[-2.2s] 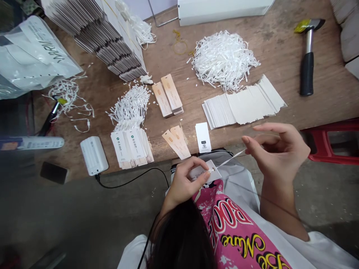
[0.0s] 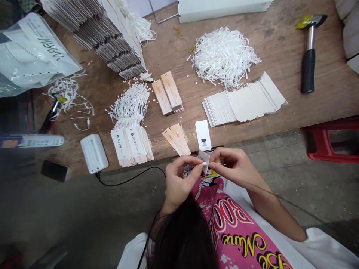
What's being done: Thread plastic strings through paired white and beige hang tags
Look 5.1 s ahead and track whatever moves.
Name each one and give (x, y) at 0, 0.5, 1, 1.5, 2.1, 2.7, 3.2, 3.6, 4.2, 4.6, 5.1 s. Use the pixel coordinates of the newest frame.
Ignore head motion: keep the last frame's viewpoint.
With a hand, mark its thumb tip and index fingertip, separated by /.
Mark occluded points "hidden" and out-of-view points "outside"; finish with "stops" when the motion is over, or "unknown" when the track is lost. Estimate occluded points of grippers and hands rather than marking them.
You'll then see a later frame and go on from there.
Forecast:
white and beige hang tag pair: (203, 161) (200, 164) (198, 162) (202, 167) (194, 166) (202, 165) (196, 165) (210, 161) (166, 156) (135, 154) (132, 145)
white plastic string: (206, 164) (209, 162) (226, 162) (208, 170) (209, 173) (209, 174) (208, 165) (232, 151) (174, 117) (129, 115) (123, 114)
left hand: (202, 164)/(202, 164) (194, 165)/(194, 163) (191, 163)/(190, 161) (197, 167)/(198, 165) (208, 172)/(212, 171) (206, 174)/(211, 175) (201, 170)/(203, 160) (216, 168)/(223, 155) (166, 164)/(170, 161) (138, 168)/(140, 169) (140, 166)/(139, 162)
right hand: (206, 167)/(211, 168) (217, 160)/(221, 165) (244, 162)/(247, 161) (216, 179)/(220, 180) (208, 184)/(213, 179) (205, 181)/(212, 179) (212, 163)/(203, 162) (225, 152)/(222, 154) (171, 95)/(171, 98) (117, 95)/(122, 103) (109, 94)/(114, 102)

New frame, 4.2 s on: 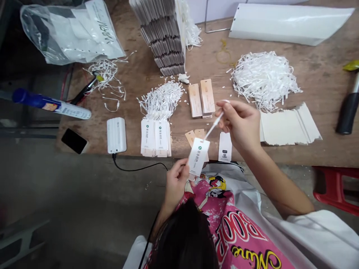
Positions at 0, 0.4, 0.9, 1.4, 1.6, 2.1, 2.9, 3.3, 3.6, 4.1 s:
white and beige hang tag pair: (198, 157) (163, 146) (160, 137) stops
white plastic string: (215, 123) (165, 110) (158, 107) (158, 105) hidden hidden hidden hidden hidden hidden
white hang tag: (225, 147) (225, 147) (225, 147) (225, 147) (225, 147) (225, 146) (221, 153) (215, 163) (215, 165) (215, 167)
beige hang tag: hidden hidden hidden hidden (192, 146) (193, 145) (194, 148) (187, 152) (187, 152) (192, 154)
left hand: (190, 164)/(191, 162) (161, 160)/(161, 162) (161, 159)/(158, 155) (180, 148)/(169, 138) (185, 149)/(184, 142) (199, 159)/(198, 169) (199, 164)/(197, 167) (206, 166)/(201, 155) (203, 163)/(201, 159) (202, 168)/(198, 169)
right hand: (222, 103)/(217, 105) (162, 89)/(164, 97) (152, 86)/(155, 94) (151, 89)/(160, 91) (176, 83)/(181, 93) (228, 163)/(220, 155) (234, 163)/(235, 159) (227, 166)/(224, 160) stops

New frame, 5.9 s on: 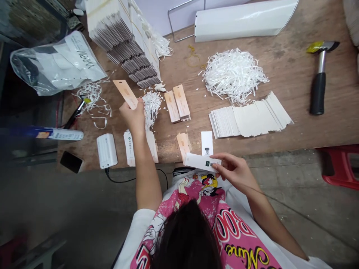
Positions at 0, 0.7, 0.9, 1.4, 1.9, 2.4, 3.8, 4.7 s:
white hang tag: (203, 162) (204, 146) (197, 145) (181, 151) (174, 157) (176, 126) (195, 195) (198, 158)
beige hang tag: (127, 94) (186, 141) (186, 146) (179, 153) (174, 160) (174, 129) (194, 192) hidden
white plastic string: hidden hidden hidden hidden hidden (228, 78) (252, 164) (206, 152)
left hand: (143, 99)/(145, 98) (196, 146)/(186, 135) (194, 148)/(184, 133) (184, 149)/(180, 138) (176, 152)/(168, 137) (191, 126)/(190, 111) (206, 165)/(207, 168) (201, 156)/(206, 146)
right hand: (212, 164)/(210, 159) (222, 157)/(219, 157) (211, 161)/(204, 159) (218, 109)/(214, 109) (221, 76)/(220, 76) (241, 66)/(231, 66) (343, 157)/(293, 148) (204, 158)/(209, 160)

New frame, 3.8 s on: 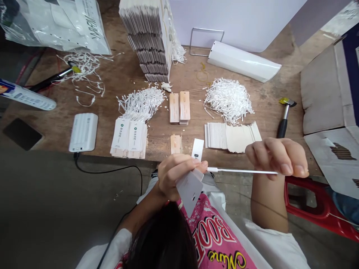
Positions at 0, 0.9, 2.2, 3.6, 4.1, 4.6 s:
white hang tag: (190, 191) (195, 159) (201, 160) (190, 163) stops
beige hang tag: (189, 188) hidden hidden (190, 157) (190, 158) (192, 159)
white plastic string: (241, 171) (205, 155) (225, 156) (203, 158) (199, 161) (200, 165)
left hand: (202, 167)/(208, 168) (198, 159)/(204, 150) (199, 165)/(207, 160) (205, 172)/(200, 165) stops
right hand: (300, 174)/(268, 165) (204, 159)/(206, 162) (243, 155)/(244, 152) (202, 169)/(206, 165) (199, 163)/(199, 164) (199, 165)/(201, 165)

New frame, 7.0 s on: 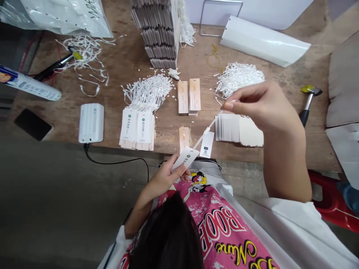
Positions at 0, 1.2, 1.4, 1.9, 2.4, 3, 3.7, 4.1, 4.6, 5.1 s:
white hang tag: (185, 160) (143, 127) stops
white hang tag: (207, 144) (207, 144) (207, 144) (208, 148) (214, 150) (208, 149) (206, 153) (209, 159) (209, 165) (212, 162)
beige hang tag: (185, 139) (185, 139) (185, 139) (185, 139) (184, 142) (186, 142) (183, 159) (182, 168) (183, 173) (182, 167)
left hand: (187, 164)/(187, 165) (160, 146)/(161, 138) (158, 141)/(153, 131) (187, 138)/(179, 132) (183, 136)/(178, 133) (190, 135)/(187, 133) (195, 146)/(195, 149) (196, 153)/(195, 152) (195, 160)/(197, 156) (200, 151)/(193, 151)
right hand: (221, 105)/(225, 107) (137, 58)/(138, 43) (185, 90)/(180, 85) (210, 163)/(203, 154) (217, 163)/(216, 153) (214, 157)/(212, 152) (215, 160)/(211, 155) (220, 165)/(211, 157) (219, 169)/(211, 163) (223, 166)/(217, 162)

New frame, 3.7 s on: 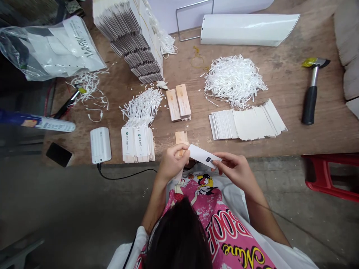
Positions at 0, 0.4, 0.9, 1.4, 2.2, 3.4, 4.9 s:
white hang tag: (203, 156) (207, 162) (209, 167) (211, 164) (211, 153) (174, 162) hidden
beige hang tag: (179, 166) (180, 175) (183, 179) (178, 174) (168, 137) (174, 176) hidden
white plastic string: hidden hidden hidden hidden hidden (218, 75) (204, 153)
left hand: (189, 151)/(191, 154) (192, 157)/(193, 157) (193, 164)/(196, 160) (195, 155)/(190, 156) (168, 116)/(150, 104) (174, 148)/(165, 143) (187, 154)/(188, 155)
right hand: (211, 162)/(209, 157) (217, 166)/(209, 160) (218, 170)/(210, 165) (222, 167)/(217, 163) (219, 161)/(217, 157) (213, 73)/(214, 71) (224, 151)/(217, 151)

